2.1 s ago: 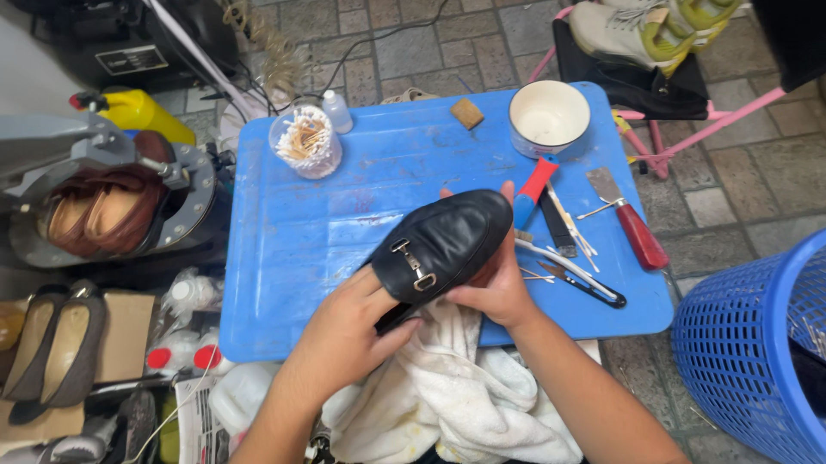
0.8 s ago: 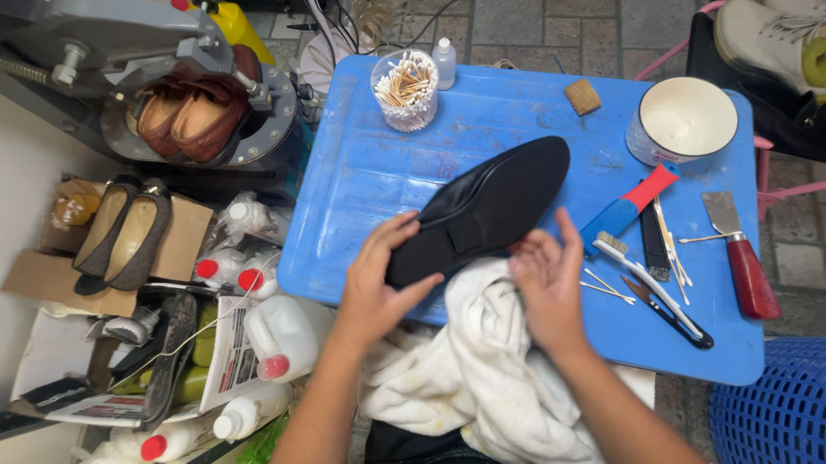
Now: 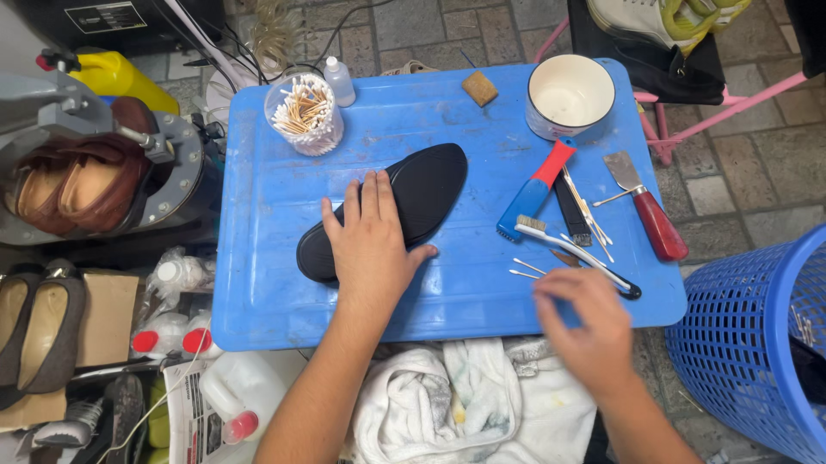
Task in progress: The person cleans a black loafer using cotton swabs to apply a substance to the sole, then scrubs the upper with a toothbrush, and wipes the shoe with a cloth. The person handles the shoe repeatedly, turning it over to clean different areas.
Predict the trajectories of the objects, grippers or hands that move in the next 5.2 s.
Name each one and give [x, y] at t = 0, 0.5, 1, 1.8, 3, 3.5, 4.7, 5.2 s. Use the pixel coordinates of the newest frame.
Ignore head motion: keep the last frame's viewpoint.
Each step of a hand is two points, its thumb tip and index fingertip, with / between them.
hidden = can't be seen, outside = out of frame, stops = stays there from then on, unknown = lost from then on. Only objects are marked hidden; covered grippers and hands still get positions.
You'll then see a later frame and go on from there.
black leather loafer: [385, 211] [390, 223] [379, 241] [374, 237] stops
blue and red scrub brush: [537, 188] [537, 188] [537, 188] [524, 200] [590, 80] [623, 80] [512, 223] [505, 220]
white toothbrush: [572, 250] [557, 241] [634, 214] hidden [587, 205] stops
left hand: [431, 248]/[378, 173] [409, 263]/[377, 197] [404, 282]/[388, 207] [449, 254]/[406, 192] [447, 253]/[405, 190] stops
right hand: [538, 298]/[542, 288] [571, 256]/[577, 246] [646, 235]/[649, 221] [541, 186]/[517, 173] [599, 97]/[608, 71] [626, 101]/[639, 72] [512, 245]/[521, 215] [506, 243]/[513, 211]

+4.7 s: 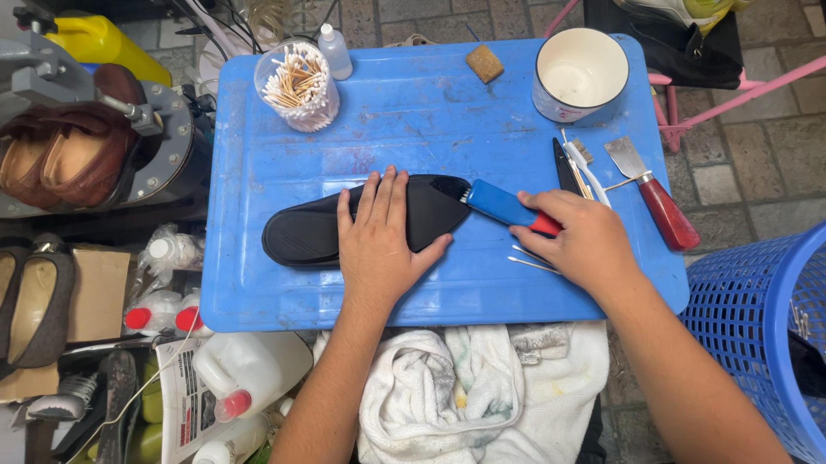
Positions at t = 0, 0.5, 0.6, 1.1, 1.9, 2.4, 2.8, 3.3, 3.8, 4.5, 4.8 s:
blue and red scrub brush: [515, 210] [508, 207] [485, 201] [497, 202] [463, 186] [452, 184] [480, 194] [493, 179] [494, 180] [608, 155] [644, 155]
left hand: [448, 239]/[401, 175] [448, 239]/[399, 174] [448, 242]/[401, 175] [444, 243]/[394, 177] [453, 240]/[393, 176] [452, 243]/[394, 175] [461, 368]/[465, 359] [492, 366]/[494, 347] [463, 364]/[460, 343] [534, 156]/[527, 155] [580, 157]/[588, 125]
right hand: [514, 233]/[525, 202] [508, 230]/[517, 197] [480, 225]/[490, 190] [493, 229]/[501, 189] [461, 214]/[471, 179] [452, 211]/[458, 172] [479, 220]/[489, 179] [486, 204]/[501, 165] [487, 203]/[504, 165] [595, 188]/[625, 160] [630, 186]/[654, 168]

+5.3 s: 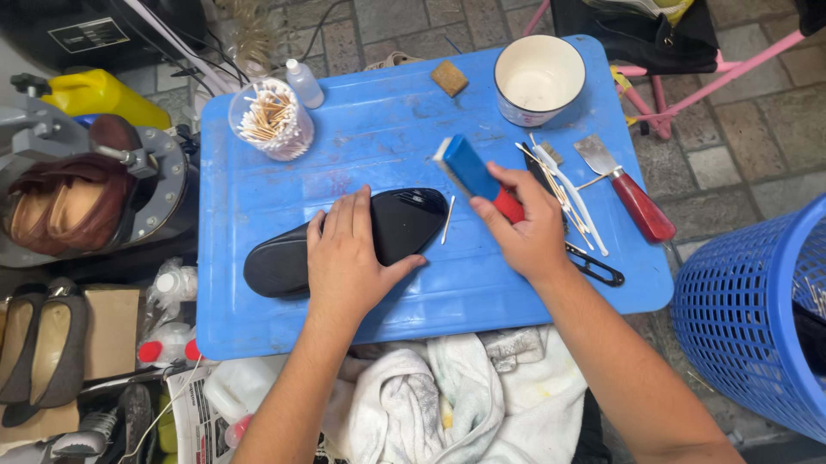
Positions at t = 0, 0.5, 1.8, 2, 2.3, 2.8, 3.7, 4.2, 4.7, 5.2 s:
black leather loafer: [346, 242] [326, 245] stops
blue and red scrub brush: [483, 183] [464, 220] [418, 202] [406, 194] [437, 206] [451, 205] [431, 202] [399, 193] [429, 200] [471, 218]
left hand: [422, 259]/[366, 189] [404, 257]/[349, 195] stops
right hand: [476, 204]/[493, 171] [465, 241]/[470, 206] [417, 225]/[421, 189] [410, 219]/[413, 187] [438, 230]/[443, 193] [451, 231]/[460, 195] [434, 228]/[437, 192] [403, 218]/[405, 187] [428, 225]/[438, 193] [471, 240]/[478, 207]

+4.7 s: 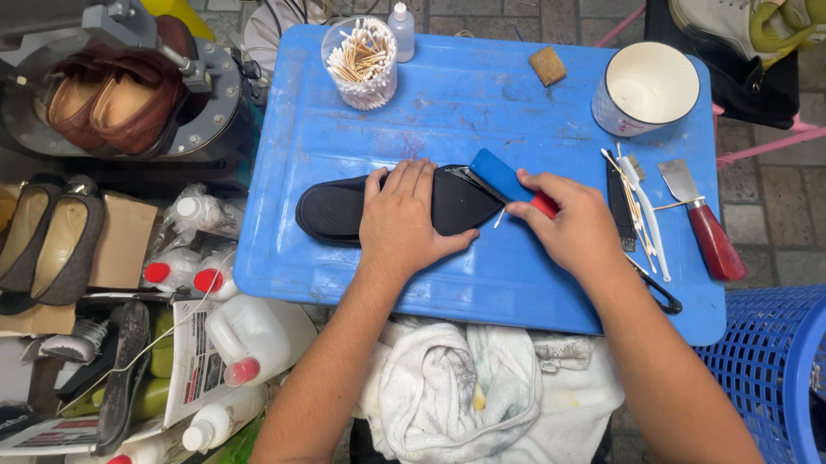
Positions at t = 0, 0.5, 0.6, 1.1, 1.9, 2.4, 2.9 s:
blue and red scrub brush: [515, 184] [554, 213] [546, 208] [547, 202] [492, 173] [482, 169] [508, 179]
right hand: [509, 210]/[525, 180] [549, 236]/[564, 203] [538, 230]/[555, 199] [543, 223]/[554, 192] [488, 197]/[501, 168] [479, 194]/[492, 166] [501, 204]/[515, 172]

